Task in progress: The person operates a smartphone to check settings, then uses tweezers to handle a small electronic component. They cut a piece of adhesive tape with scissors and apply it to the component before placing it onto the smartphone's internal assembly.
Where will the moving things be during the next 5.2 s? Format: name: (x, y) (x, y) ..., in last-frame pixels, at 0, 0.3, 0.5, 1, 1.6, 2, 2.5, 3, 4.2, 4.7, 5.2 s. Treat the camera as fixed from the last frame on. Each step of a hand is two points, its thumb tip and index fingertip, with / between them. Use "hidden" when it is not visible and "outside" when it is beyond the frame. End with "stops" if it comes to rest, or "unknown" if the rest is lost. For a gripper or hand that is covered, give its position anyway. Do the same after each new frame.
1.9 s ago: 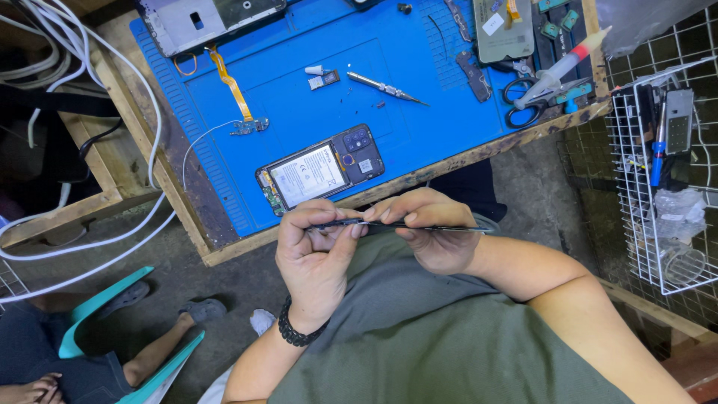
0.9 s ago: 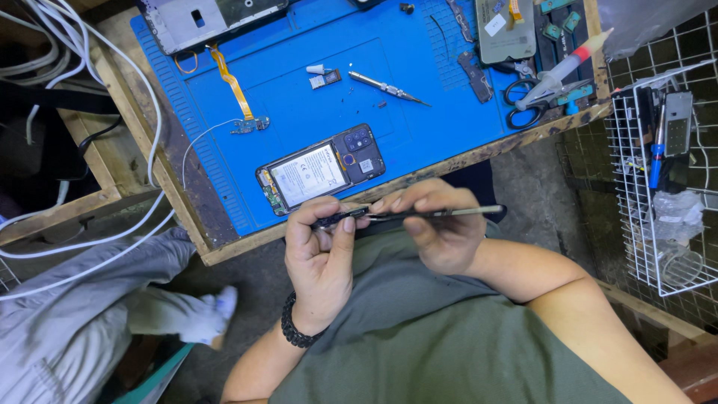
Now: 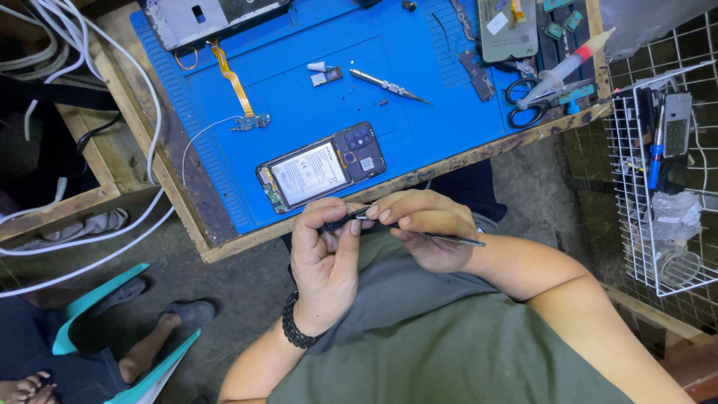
black tweezers: (424, 232) (424, 232) (424, 233) (426, 236) (426, 230) (426, 211) (424, 204) (424, 194) (418, 185) (414, 180) (412, 179)
right hand: (396, 231)/(404, 220) (395, 230)/(403, 218) (395, 233)/(403, 221) (397, 233)/(405, 224) (399, 232)/(406, 222) (402, 223)/(406, 206) (401, 216)/(403, 200) (404, 208)/(406, 191) (408, 202)/(407, 186) (404, 195)/(404, 180) (402, 193)/(403, 178)

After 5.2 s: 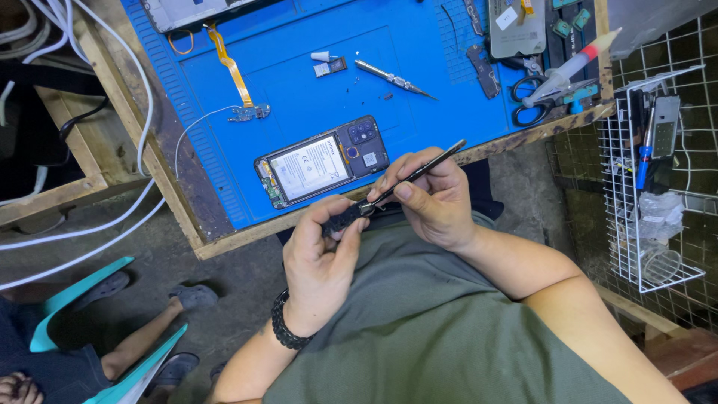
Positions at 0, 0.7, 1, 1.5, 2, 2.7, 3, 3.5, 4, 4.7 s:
black tweezers: (415, 175) (431, 183) (430, 184) (429, 187) (430, 190) (430, 194) (430, 194) (432, 195) (431, 216) (422, 220)
right hand: (404, 190)/(405, 174) (408, 200)/(413, 182) (410, 203)/(413, 183) (408, 203)/(411, 184) (410, 207)/(412, 190) (411, 211)/(414, 192) (409, 211)/(413, 193) (411, 211)/(415, 192) (401, 216)/(410, 204) (387, 218)/(397, 209)

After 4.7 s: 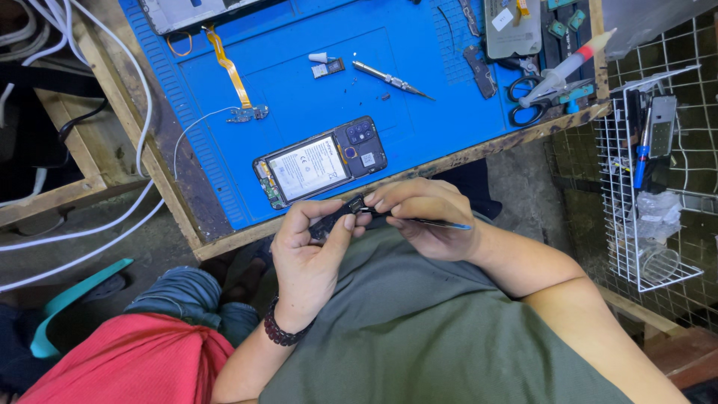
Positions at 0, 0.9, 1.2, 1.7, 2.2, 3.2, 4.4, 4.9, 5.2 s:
black tweezers: (420, 220) (414, 232) (416, 230) (417, 224) (411, 216) (410, 214) (385, 193) (385, 187) (386, 184)
left hand: (347, 218)/(341, 206) (345, 209)/(349, 192) (345, 208)/(348, 192) (347, 212)/(349, 193) (349, 210)/(350, 190) (349, 207)/(347, 193) (357, 215)/(364, 208) (360, 222)/(360, 202) (362, 225)/(359, 207)
right hand: (386, 217)/(395, 208) (381, 218)/(393, 212) (382, 219)/(392, 211) (384, 214)/(394, 206) (381, 213)/(389, 203) (383, 213)/(391, 202) (375, 213)/(372, 205) (370, 200)/(380, 205) (371, 200)/(377, 206)

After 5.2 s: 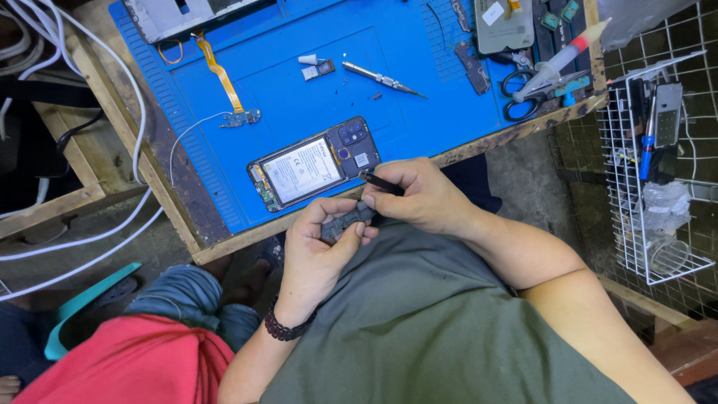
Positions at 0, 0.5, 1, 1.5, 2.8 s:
small black phone component: (344, 221) (343, 222) (342, 223) (335, 218) (259, 180)
left hand: (360, 225)/(357, 207) (357, 225)/(355, 208) (357, 226)/(357, 210) (353, 210)/(357, 207) (255, 182)/(256, 174)
right hand: (368, 200)/(375, 206) (367, 202)/(370, 206) (369, 206)/(369, 203) (368, 210)/(365, 205) (561, 374)/(537, 320)

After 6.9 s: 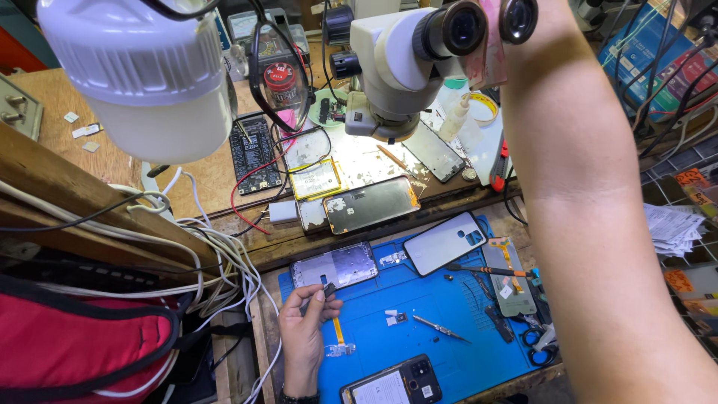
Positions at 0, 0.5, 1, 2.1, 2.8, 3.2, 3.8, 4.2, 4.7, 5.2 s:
small black phone component: (323, 293) (321, 300) (333, 308) (330, 334) stops
black tweezers: hidden hidden hidden (461, 316) (435, 325) (423, 338) (432, 339) (439, 339) (447, 340) (480, 342)
roll of white tape: hidden hidden hidden (403, 305) (380, 323) (370, 325) (376, 337) (378, 380) (349, 388) (347, 382)
left hand: (321, 291)/(323, 285) (321, 300)/(323, 294) (339, 310)/(335, 299) (331, 342)/(328, 330) (397, 345)/(392, 328) (396, 345)/(390, 332) (391, 356)/(383, 335) (376, 384)/(376, 364) (336, 395)/(332, 385) (330, 388)/(324, 376)

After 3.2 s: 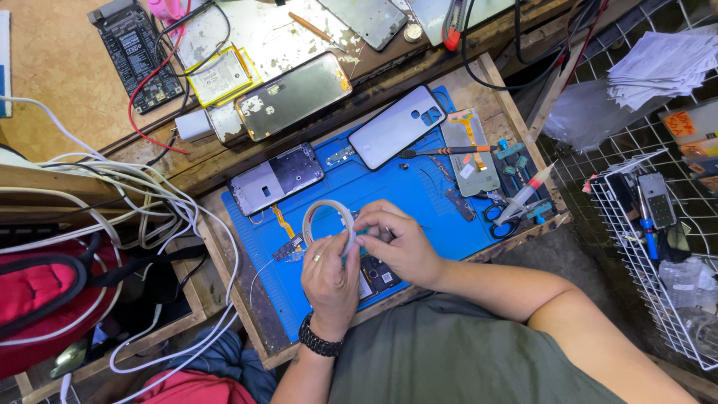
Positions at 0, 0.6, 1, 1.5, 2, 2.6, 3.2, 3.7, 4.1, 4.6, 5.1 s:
black tweezers: (378, 233) (390, 232) (397, 232) (406, 231) (443, 227) (452, 228) stops
roll of white tape: (329, 228) (337, 239) (344, 276) (324, 284) (319, 281) (342, 277) (359, 284) (376, 294) (392, 281) (424, 312) (426, 311)
syringe with red band: (524, 195) (524, 195) (524, 195) (524, 195) (524, 195) (523, 186) (495, 153) (502, 114) stops
black-handled scissors: (498, 217) (498, 217) (498, 217) (498, 217) (498, 217) (498, 217) (498, 217) (498, 217) (498, 217) (498, 210) (505, 248)
left hand: (358, 242)/(346, 232) (356, 253)/(343, 236) (346, 278)/(345, 260) (311, 292)/(306, 284) (302, 288)/(294, 279) (325, 287)/(319, 278) (340, 293)/(336, 284) (360, 295)/(358, 287) (388, 294)/(384, 288) (423, 322)/(423, 316) (426, 315)/(425, 314)
right hand: (362, 241)/(357, 229) (359, 248)/(354, 235) (358, 273)/(342, 255) (410, 252)/(399, 233) (447, 236)/(444, 219) (491, 226)/(507, 204) (513, 170)/(516, 161) (491, 222)/(505, 216) (483, 217)/(502, 212) (498, 219)/(500, 211) (520, 238)/(516, 234)

